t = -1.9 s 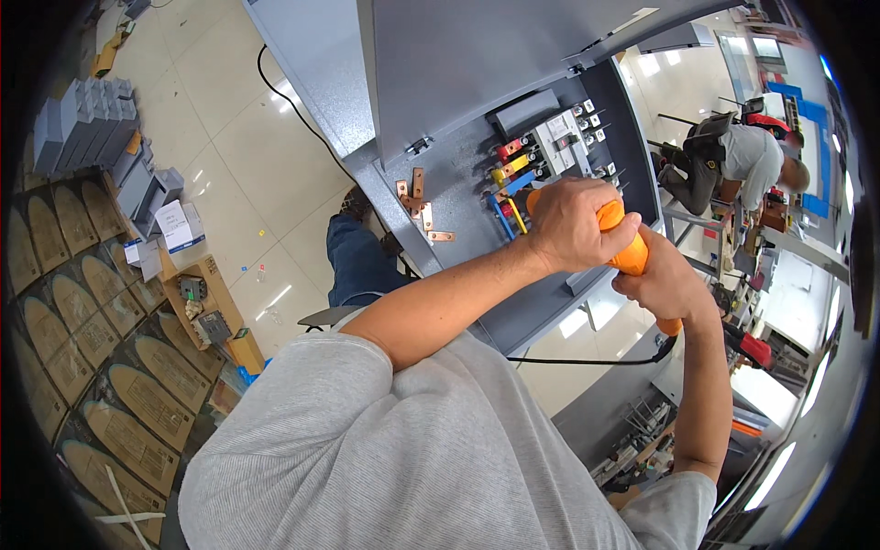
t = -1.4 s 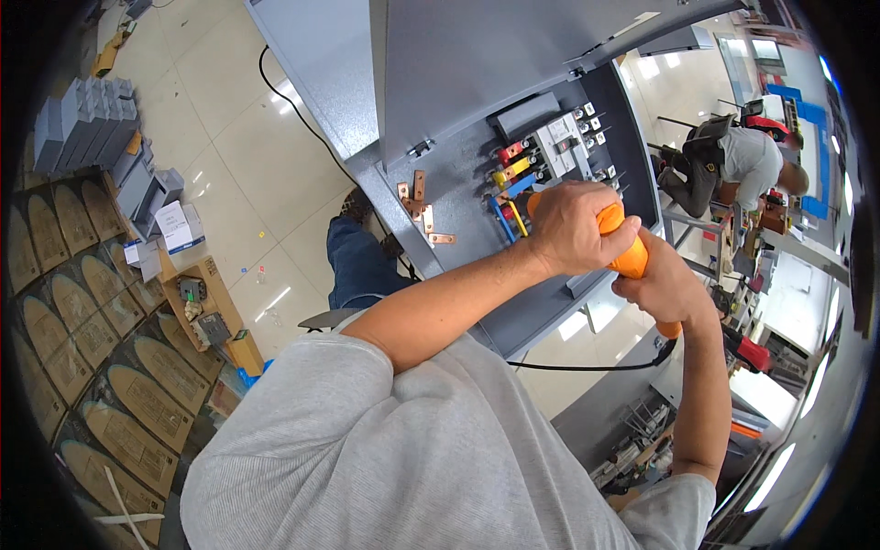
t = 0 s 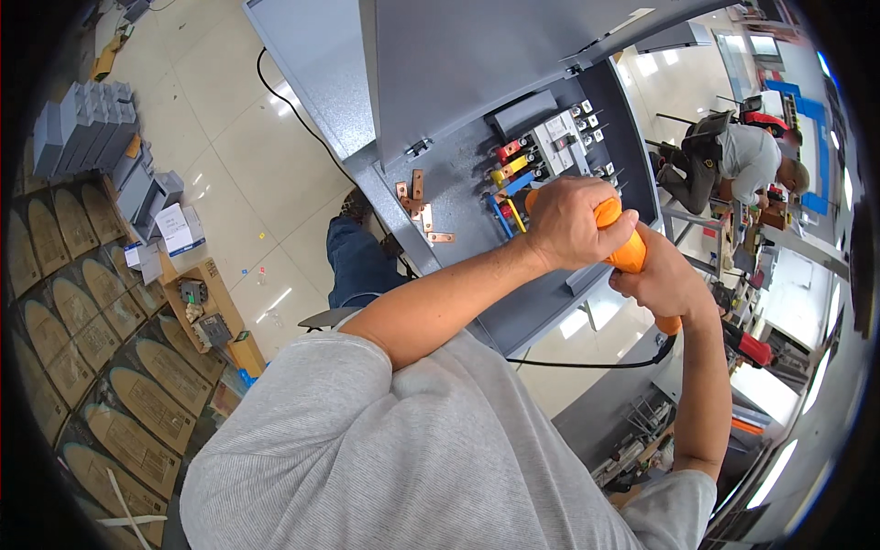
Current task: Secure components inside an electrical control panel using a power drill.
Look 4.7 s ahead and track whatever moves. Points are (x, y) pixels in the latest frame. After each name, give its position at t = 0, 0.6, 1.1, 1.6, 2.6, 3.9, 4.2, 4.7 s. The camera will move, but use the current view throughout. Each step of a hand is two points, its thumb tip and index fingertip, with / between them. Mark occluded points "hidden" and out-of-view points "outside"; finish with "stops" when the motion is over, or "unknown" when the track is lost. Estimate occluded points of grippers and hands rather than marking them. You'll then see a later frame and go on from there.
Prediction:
orange corded power drill: (623, 243) (622, 242) (621, 242) (621, 243) (619, 242) (646, 271) (637, 364) (560, 387)
left hand: (629, 217)/(611, 214) (625, 216)/(610, 213) (627, 217)/(609, 214) (627, 215)/(609, 212) (623, 214)/(607, 212) (661, 250)/(639, 239) (652, 367)/(643, 347) (569, 375)/(561, 357)
right hand: (616, 281)/(617, 242) (614, 280)/(616, 239) (616, 279)/(615, 237) (616, 280)/(616, 236) (618, 279)/(610, 232) (637, 314)/(640, 268) (648, 393)/(622, 340) (521, 272)/(527, 263)

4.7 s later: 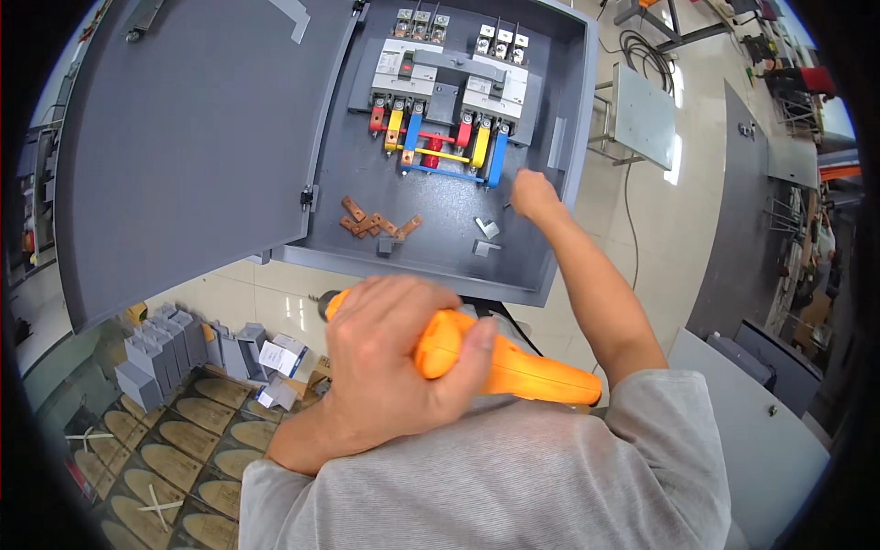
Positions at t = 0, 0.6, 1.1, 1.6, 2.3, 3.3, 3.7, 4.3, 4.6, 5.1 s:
orange corded power drill: (470, 352) (344, 336) (336, 332) (335, 328) (337, 331) (338, 326) (353, 321) (349, 330) (351, 329) (460, 318)
small metal bolt: (507, 206) (494, 187) (425, 153) (415, 154) (411, 164) (508, 189) (452, 166) (410, 157) hidden hidden
left hand: (478, 331)/(452, 316) (294, 309)/(306, 320) (292, 306)/(302, 315) (287, 305)/(302, 315) (291, 311)/(304, 317) (294, 302)/(307, 311) (309, 296)/(320, 304) (305, 309)/(317, 316) (306, 305)/(320, 314) (495, 307)/(459, 289)
right hand: (518, 189)/(520, 175) (502, 181)/(504, 187) (432, 146)/(428, 149) (419, 155)/(422, 149) (416, 162)/(417, 154) (505, 188)/(511, 189) (460, 173)/(465, 161) (413, 163)/(413, 156) (449, 147)/(457, 138) (531, 231)/(523, 188)

